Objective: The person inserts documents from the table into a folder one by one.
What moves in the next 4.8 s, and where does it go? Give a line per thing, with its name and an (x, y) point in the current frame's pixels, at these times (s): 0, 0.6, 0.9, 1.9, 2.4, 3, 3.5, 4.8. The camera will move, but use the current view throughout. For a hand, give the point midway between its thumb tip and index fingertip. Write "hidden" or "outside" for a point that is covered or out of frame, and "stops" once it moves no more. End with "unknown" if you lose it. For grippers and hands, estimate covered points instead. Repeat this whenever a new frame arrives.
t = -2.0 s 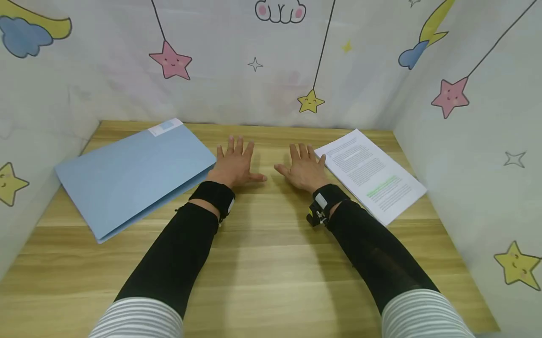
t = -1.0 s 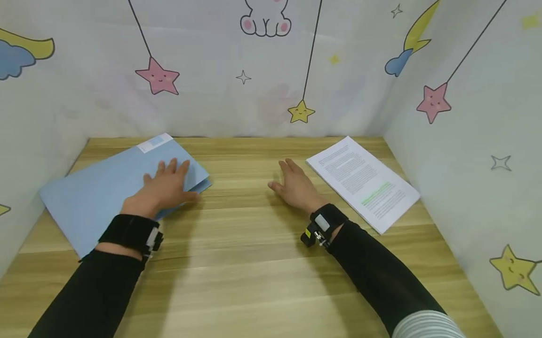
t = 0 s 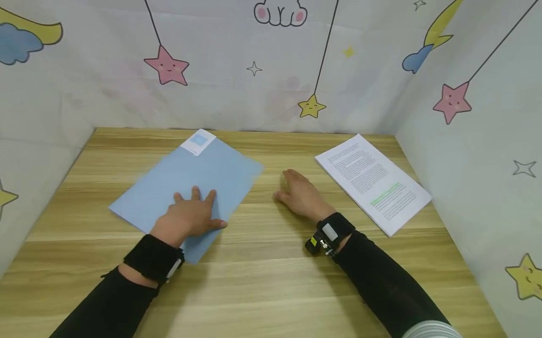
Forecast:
light blue folder with metal clip: (188, 191) (251, 199) (258, 196) (270, 191) (277, 188) (257, 199) (248, 201) (238, 202)
left hand: (217, 205) (235, 215) (215, 212) (229, 197) (235, 192) (214, 177) (167, 165) (234, 192)
right hand: (275, 181) (273, 187) (289, 177) (308, 158) unknown

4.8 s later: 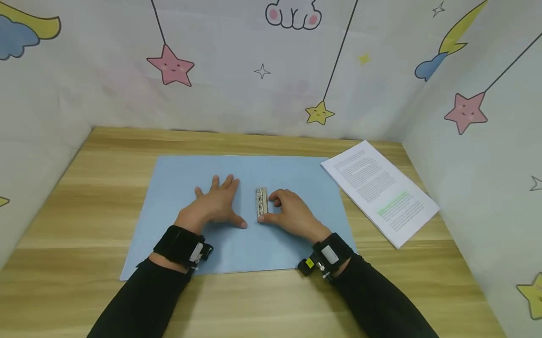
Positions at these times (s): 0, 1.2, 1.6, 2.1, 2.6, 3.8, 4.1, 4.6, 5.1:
light blue folder with metal clip: (246, 212) (246, 212) (246, 212) (246, 212) (246, 212) (246, 212) (241, 210) (222, 209) (217, 207)
right hand: (260, 207) (258, 202) (259, 202) (258, 201) (258, 200) (283, 203) (283, 209) (268, 208) (275, 208)

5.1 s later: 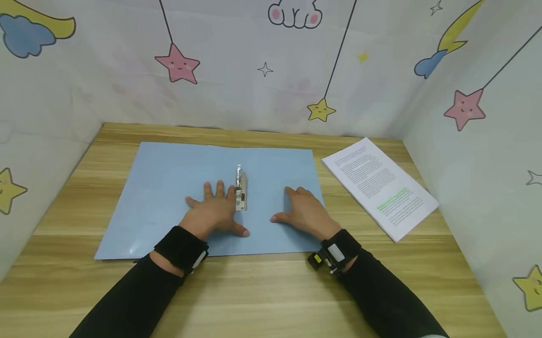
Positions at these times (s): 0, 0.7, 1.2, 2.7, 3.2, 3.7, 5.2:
text sheet with green highlight: (380, 188) (380, 186) (377, 194) (371, 183) (370, 184) (375, 186) (288, 190)
right hand: (276, 202) (366, 199) (347, 209) (357, 197) (391, 205) (399, 204) (317, 202)

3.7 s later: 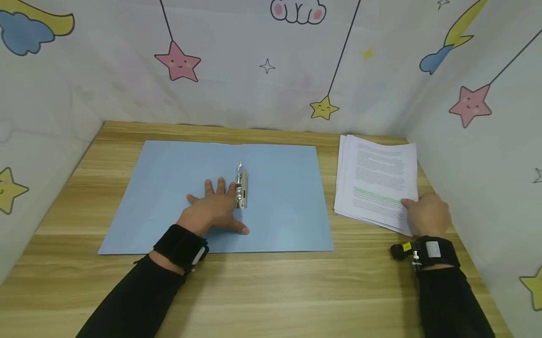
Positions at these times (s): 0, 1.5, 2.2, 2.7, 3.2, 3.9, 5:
text sheet with green highlight: (379, 184) (290, 189) (284, 192) (282, 192) (280, 193) stops
right hand: (403, 202) (320, 201) (313, 200) (310, 197) (282, 202) (280, 204) (315, 193)

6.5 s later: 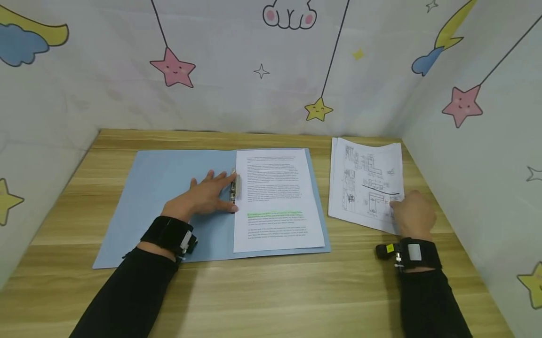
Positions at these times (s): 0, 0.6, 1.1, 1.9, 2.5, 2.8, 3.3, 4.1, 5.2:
technical drawing sheet with black line: (368, 184) (371, 185) (372, 172) (300, 176) (290, 194) (289, 194) (280, 194) (277, 196) (277, 197)
right hand: (391, 205) (400, 198) (396, 192) (328, 192) (319, 197) (319, 197) (312, 195) (309, 198) (308, 204)

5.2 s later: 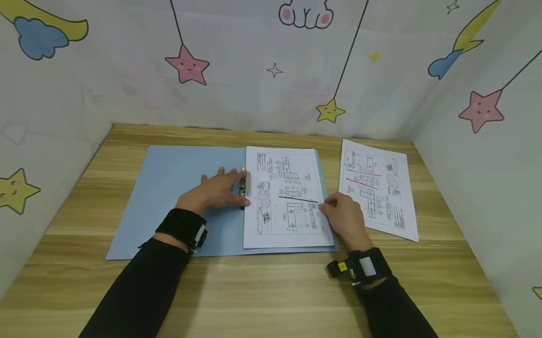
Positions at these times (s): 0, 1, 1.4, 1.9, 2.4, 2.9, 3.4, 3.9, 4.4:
technical drawing sheet with red lines: (377, 188) (378, 188) (377, 186) (375, 186) (376, 186) (377, 186) (379, 180) (376, 172) (339, 179)
right hand: (317, 204) (348, 196) (376, 201) (393, 206) (399, 205) (401, 205) (407, 193) (402, 191) (367, 194)

